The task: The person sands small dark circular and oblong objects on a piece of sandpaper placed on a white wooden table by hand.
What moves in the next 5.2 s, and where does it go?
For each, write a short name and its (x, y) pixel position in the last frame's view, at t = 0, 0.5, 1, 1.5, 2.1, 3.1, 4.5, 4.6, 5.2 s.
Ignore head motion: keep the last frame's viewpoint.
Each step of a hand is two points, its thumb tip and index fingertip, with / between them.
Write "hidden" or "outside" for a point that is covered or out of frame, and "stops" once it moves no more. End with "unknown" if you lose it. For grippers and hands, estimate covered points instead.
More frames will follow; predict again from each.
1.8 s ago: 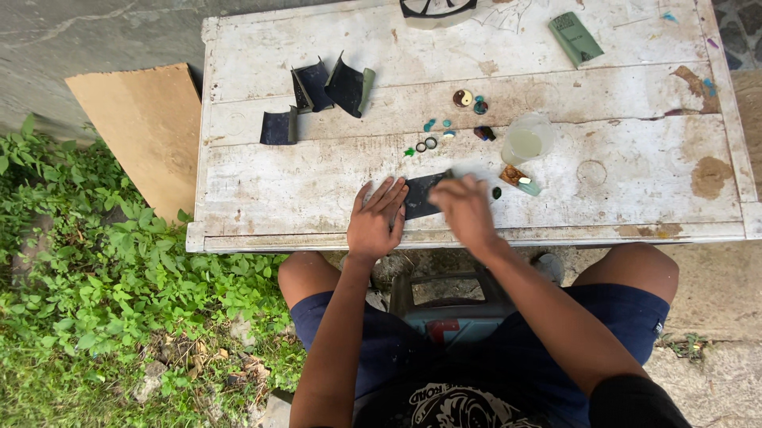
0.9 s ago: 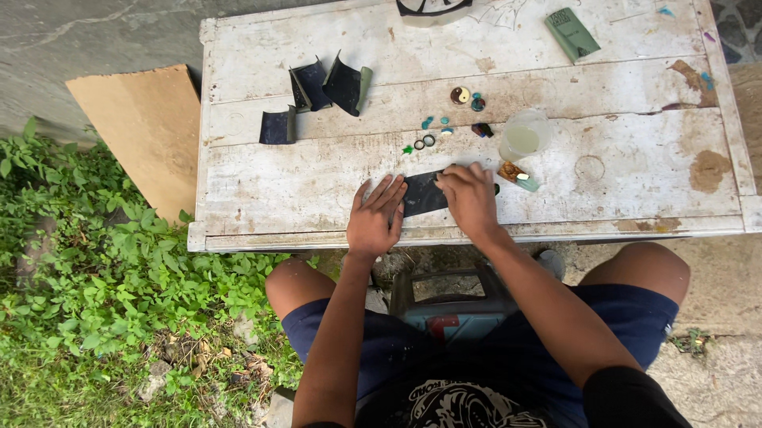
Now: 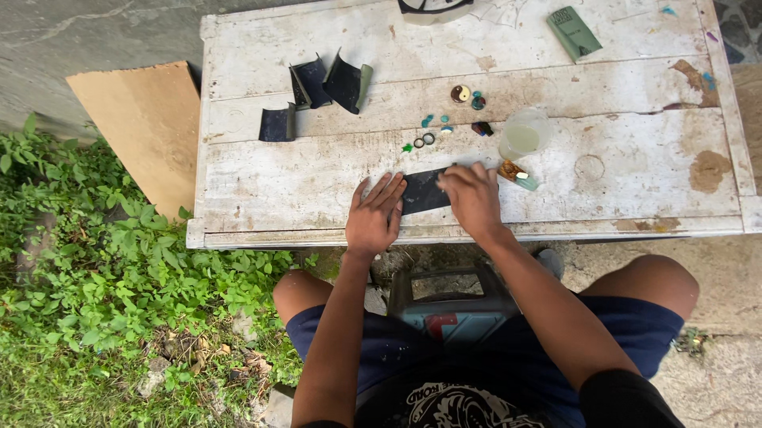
right hand: (439, 184)/(438, 181) (419, 210)/(420, 210) (433, 188)/(436, 189) (430, 202)/(424, 202) (427, 211)/(420, 210) (432, 192)/(429, 191) (423, 206)/(416, 205) (428, 206)/(417, 205) (415, 207)/(417, 206)

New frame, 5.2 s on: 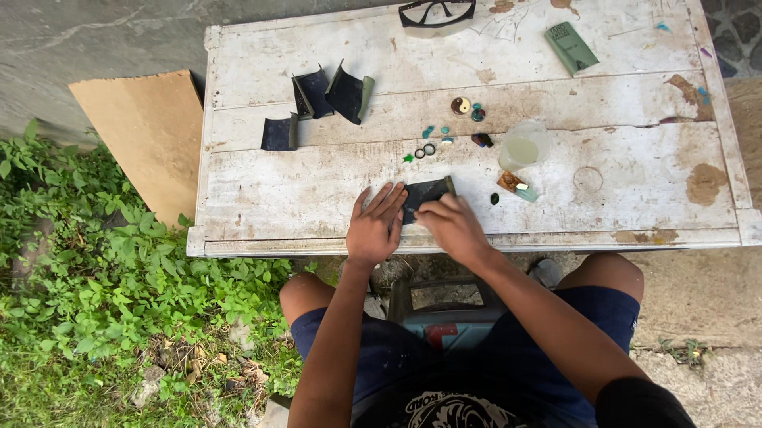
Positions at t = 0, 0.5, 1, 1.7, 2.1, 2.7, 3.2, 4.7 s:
small dark oblong piece: hidden hidden hidden (439, 184) (436, 190) (431, 199) hidden hidden
right hand: (416, 217)/(418, 216) (425, 205)/(427, 205) (433, 197)/(431, 197) (436, 193)/(436, 188) (437, 195)/(430, 187) (434, 200)/(430, 194) (428, 213)/(421, 212) (427, 203)/(427, 205)

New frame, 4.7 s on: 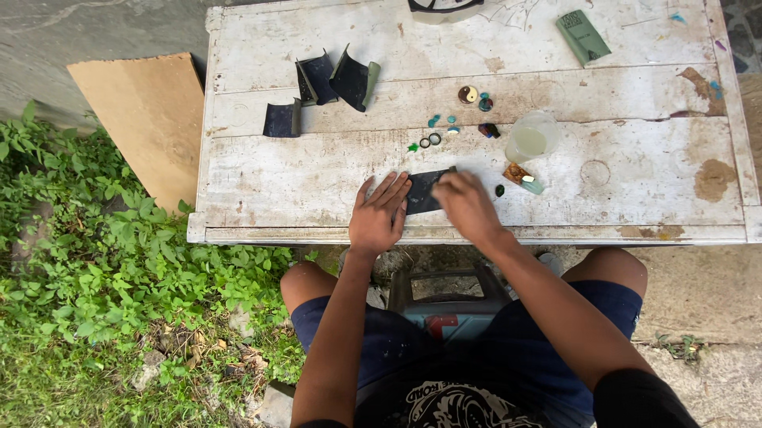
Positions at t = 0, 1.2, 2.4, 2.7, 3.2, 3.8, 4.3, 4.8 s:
small dark oblong piece: hidden (443, 176) (440, 176) (440, 179) (433, 190) (426, 203) (442, 182) (425, 204)
right hand: (430, 195)/(431, 196) (439, 185)/(441, 182) (437, 182)/(439, 179) (436, 188)/(439, 186) (425, 214)/(425, 212) (423, 212)/(427, 208) (439, 189)/(440, 184) (424, 210)/(427, 207)

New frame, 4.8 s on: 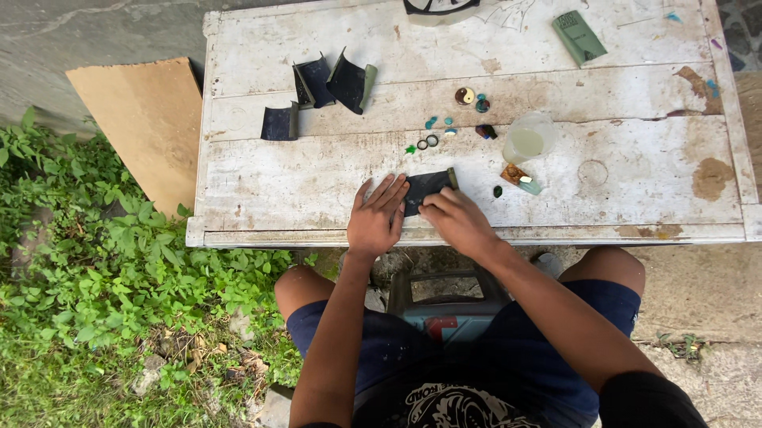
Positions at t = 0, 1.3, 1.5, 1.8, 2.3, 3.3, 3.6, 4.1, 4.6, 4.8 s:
right hand: (422, 210)/(426, 208) (430, 204)/(427, 196) (436, 196)/(428, 191) (432, 201)/(429, 192) (430, 204)/(426, 199) (425, 204)/(420, 202) (426, 206)/(418, 204) (432, 194)/(429, 187) (432, 207)/(422, 206) (430, 203)/(422, 200)

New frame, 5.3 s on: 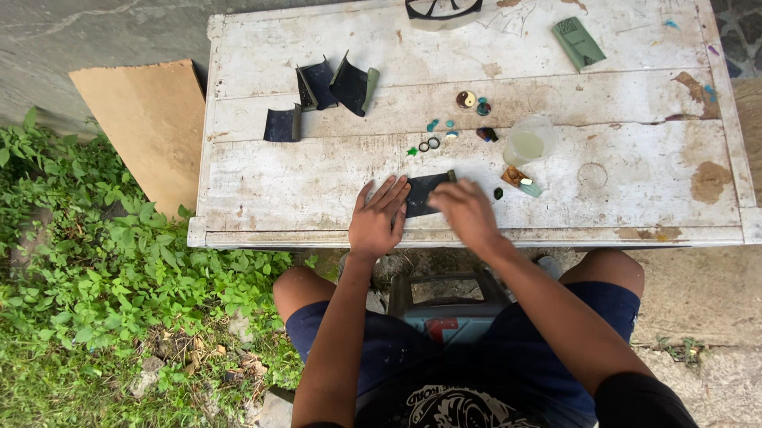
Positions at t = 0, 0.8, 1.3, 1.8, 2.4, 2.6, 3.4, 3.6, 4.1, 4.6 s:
small dark oblong piece: hidden hidden hidden hidden hidden hidden hidden (436, 185) (421, 206) (434, 198)

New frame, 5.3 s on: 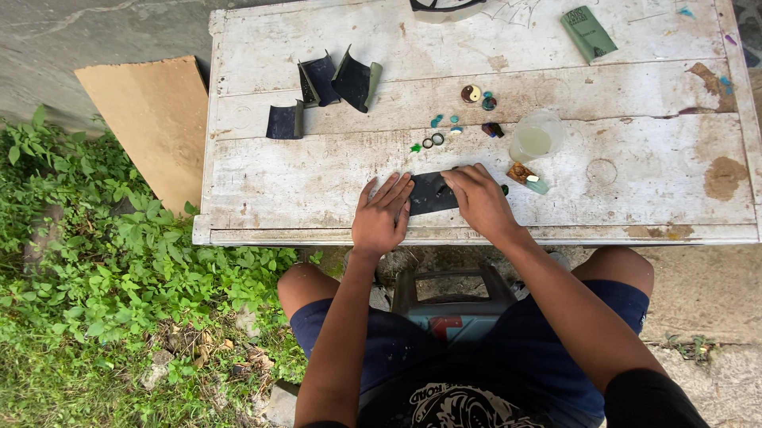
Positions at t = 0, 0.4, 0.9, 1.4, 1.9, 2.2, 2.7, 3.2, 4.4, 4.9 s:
small dark oblong piece: (443, 189) (430, 204) (431, 203) (431, 203) (450, 184) (451, 196) (434, 192) (430, 197) hidden (433, 199)
right hand: (449, 179)/(441, 171) (428, 210)/(428, 202) (443, 189)/(442, 179) (429, 209)/(428, 202) (452, 183)/(447, 179) (445, 197)/(445, 183) (440, 195)/(431, 187) (428, 201)/(430, 188) (439, 202)/(433, 196) (433, 206)/(429, 201)

